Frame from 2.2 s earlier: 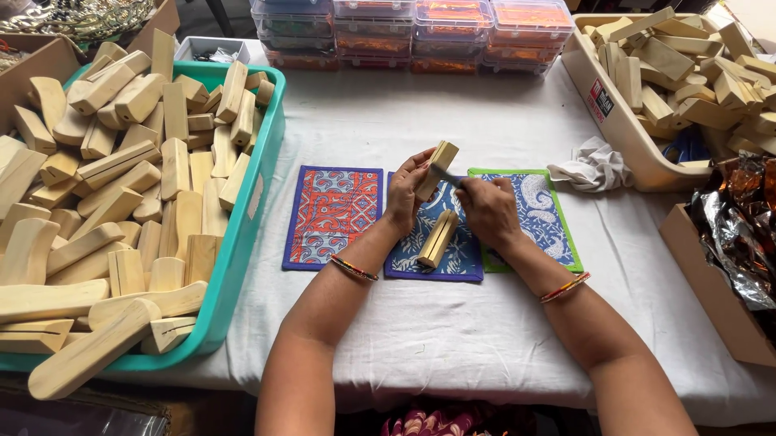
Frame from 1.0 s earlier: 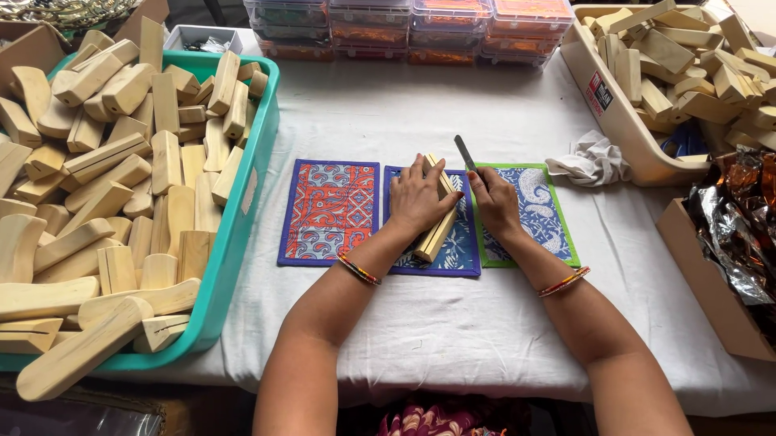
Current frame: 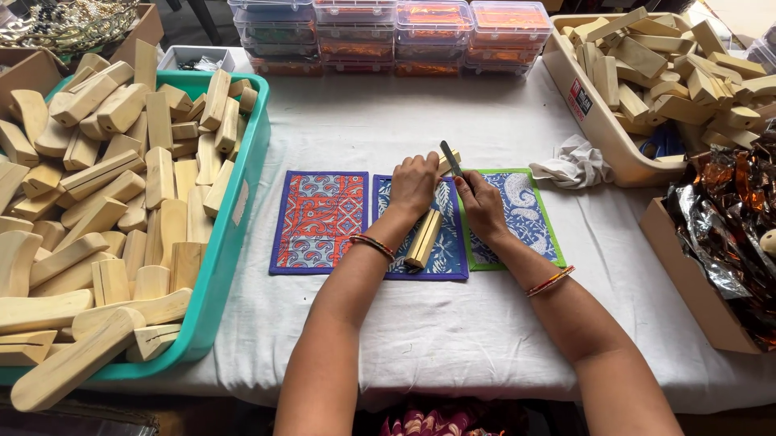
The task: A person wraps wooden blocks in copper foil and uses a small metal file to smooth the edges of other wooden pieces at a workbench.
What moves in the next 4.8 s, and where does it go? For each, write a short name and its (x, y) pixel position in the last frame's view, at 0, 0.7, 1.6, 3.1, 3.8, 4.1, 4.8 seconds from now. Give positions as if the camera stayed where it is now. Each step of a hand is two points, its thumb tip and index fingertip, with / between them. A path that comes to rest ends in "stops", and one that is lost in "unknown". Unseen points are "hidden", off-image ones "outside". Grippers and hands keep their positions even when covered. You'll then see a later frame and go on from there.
slotted light wooden block: (446, 165) (404, 183) (401, 196) stops
slotted light wooden block: (423, 239) (423, 239) (426, 241) (408, 188) stops
small flat metal file: (452, 161) (424, 177) (450, 163) (424, 184) (429, 182) (432, 175) (434, 170)
left hand: (444, 181)/(435, 166) (396, 175)/(415, 169) (449, 231)/(426, 219) (399, 171)/(408, 160) (392, 172)/(413, 162) (382, 170)/(412, 162) (374, 166)/(415, 163)
right hand: (457, 179)/(455, 181) (430, 195)/(436, 192) (456, 177)/(461, 182) (427, 207)/(435, 205) (430, 199)/(437, 195) stops

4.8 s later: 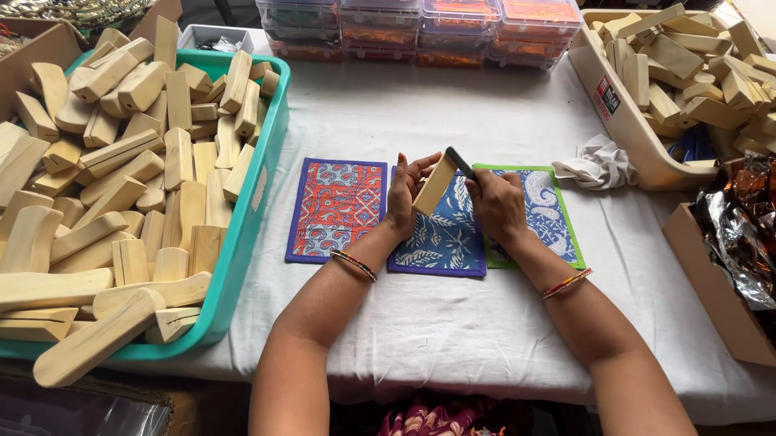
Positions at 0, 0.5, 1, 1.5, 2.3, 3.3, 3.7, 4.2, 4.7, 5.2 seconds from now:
slotted light wooden block: (434, 184) (435, 185) (437, 183) (442, 200) (440, 231) (442, 184) (443, 167) (444, 179) (449, 181) (450, 180)
small flat metal file: (461, 165) (454, 174) (459, 174) (460, 171) (457, 215) (467, 167) (453, 176) (449, 183) (467, 161) (470, 162)
left hand: (399, 158)/(440, 157) (397, 159)/(441, 157) (399, 158)/(440, 156) (442, 166)/(447, 161) outside (473, 252)/(448, 224) (439, 155)/(441, 145) (433, 167)/(446, 156) (439, 166)/(452, 162) (439, 165)/(458, 170)
right hand: (459, 192)/(465, 189) (455, 196)/(460, 193) (462, 193)/(466, 188) (468, 187)/(472, 189) (464, 225)/(482, 234) (476, 187)/(486, 197) (464, 191)/(468, 177) (457, 198)/(462, 191) (465, 187)/(470, 182) (470, 188)/(476, 188)

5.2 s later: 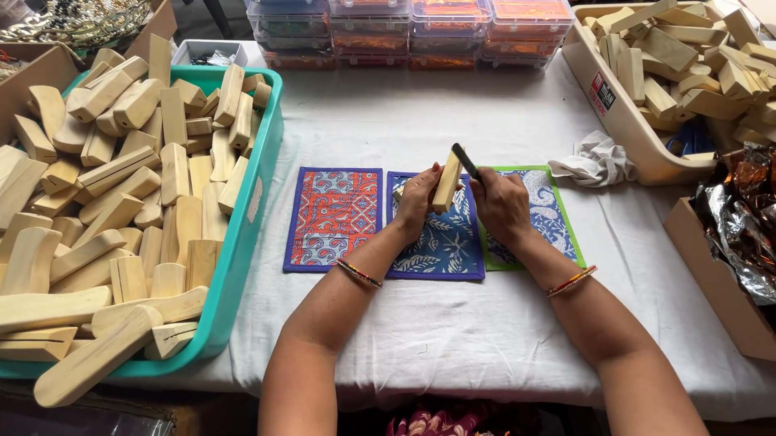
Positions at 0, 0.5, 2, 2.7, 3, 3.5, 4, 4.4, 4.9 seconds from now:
slotted light wooden block: (447, 180) (440, 177) (439, 176) (435, 174) (435, 173) (423, 168) (444, 182) (429, 164) (443, 174)
small flat metal file: (466, 162) (449, 174) (433, 197) (446, 183) (454, 164) (473, 172) (486, 193) stops
crumpled white cloth rag: (593, 161) (593, 161) (593, 161) (593, 161) (593, 161) (593, 161) (593, 161) (520, 130) (473, 175)
left hand: (435, 166)/(455, 170) (426, 166)/(440, 153) (427, 166)/(439, 155) (428, 169)/(436, 152) (427, 167)/(437, 147) (430, 182)/(419, 159) (451, 196)/(442, 173) (429, 157)/(421, 132) (434, 173)/(448, 155)
right hand: (467, 188)/(472, 188) (460, 196)/(466, 195) (452, 198)/(458, 193) (461, 191)/(465, 191) (456, 192)/(463, 188) (481, 181)/(492, 171) (524, 167)/(552, 142) (515, 155)/(512, 145) (442, 208)/(444, 197)

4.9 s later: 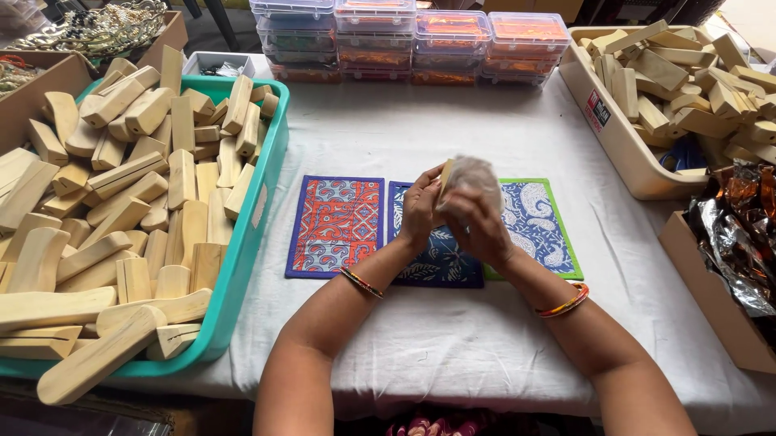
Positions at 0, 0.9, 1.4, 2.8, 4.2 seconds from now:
slotted light wooden block: (444, 184) (449, 202) (448, 202) (456, 178) (454, 182)
crumpled white cloth rag: (473, 184) (468, 191) (473, 191) (441, 211) (439, 206)
left hand: (435, 182)/(448, 165) (445, 188)/(461, 182) stops
right hand: (442, 217)/(445, 206) (457, 208)/(458, 195) (452, 209)/(453, 200) (454, 213)/(453, 202) (450, 221)/(446, 218)

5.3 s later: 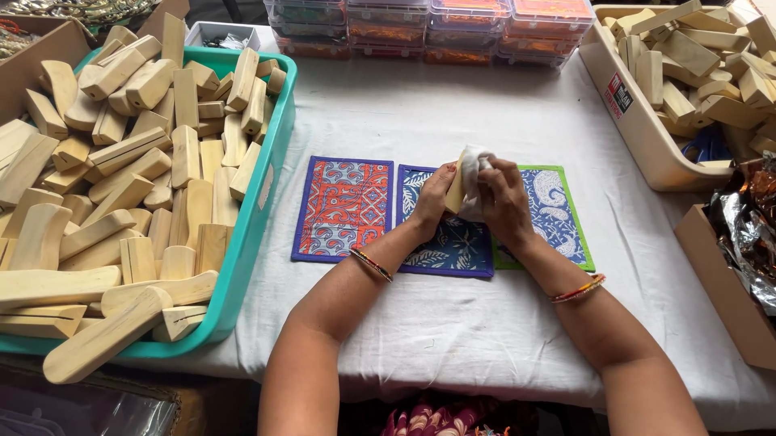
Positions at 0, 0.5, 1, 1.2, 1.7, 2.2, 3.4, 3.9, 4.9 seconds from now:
slotted light wooden block: (457, 185) (461, 167) (454, 183) (456, 190) (459, 168) (454, 178) (463, 186) (471, 164) (468, 183)
crumpled white cloth rag: (474, 179) (451, 192) (464, 183) (471, 177) (450, 195) (469, 185) (477, 178) (466, 186) (485, 158)
left hand: (450, 167)/(468, 165) (448, 172)/(465, 165) (447, 171)/(468, 166) (450, 169)/(469, 165) (443, 168)/(461, 163) (444, 164)/(461, 160) (458, 173)/(470, 164) (457, 173)/(470, 168) (481, 191)/(471, 169)
right hand: (479, 182)/(479, 176) (454, 208)/(453, 203) (466, 192)/(466, 188) (474, 180)/(474, 172) (456, 208)/(452, 203) (471, 187)/(469, 181) (480, 179)/(481, 173) (462, 199)/(463, 191) (484, 183)/(486, 153)

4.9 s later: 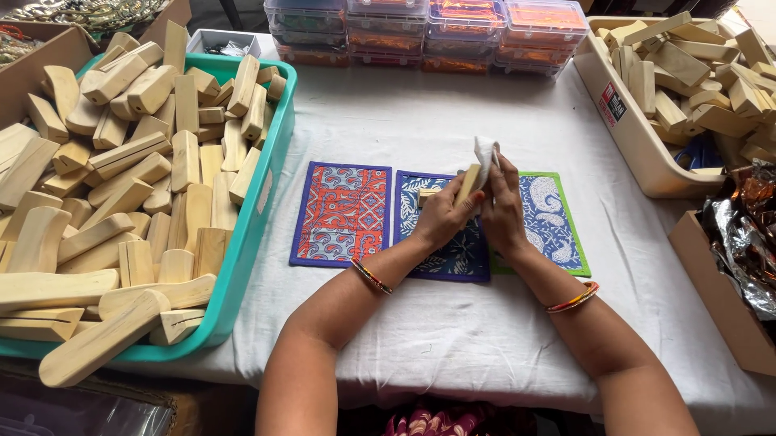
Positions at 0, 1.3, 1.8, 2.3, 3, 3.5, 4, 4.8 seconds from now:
slotted light wooden block: (468, 185) (455, 173) (463, 171) (459, 191) (466, 192) (468, 176) (465, 178) (461, 178)
crumpled white cloth rag: (485, 161) (457, 210) (461, 206) (472, 195) (477, 193) (468, 190) (457, 198) (466, 198)
left hand: (480, 194)/(471, 172) (453, 171)/(454, 154) (453, 174)/(463, 156) (457, 177)/(472, 164) (460, 180)/(472, 180) (457, 175)/(470, 159) (453, 173)/(464, 156) (461, 177)/(464, 157)
right hand: (483, 185)/(486, 156) (452, 219)/(454, 208) (446, 219)/(454, 212) (464, 203)/(464, 196) (468, 210)/(472, 200) (453, 215)/(455, 206) (446, 227)/(445, 219) (461, 203)/(467, 185)

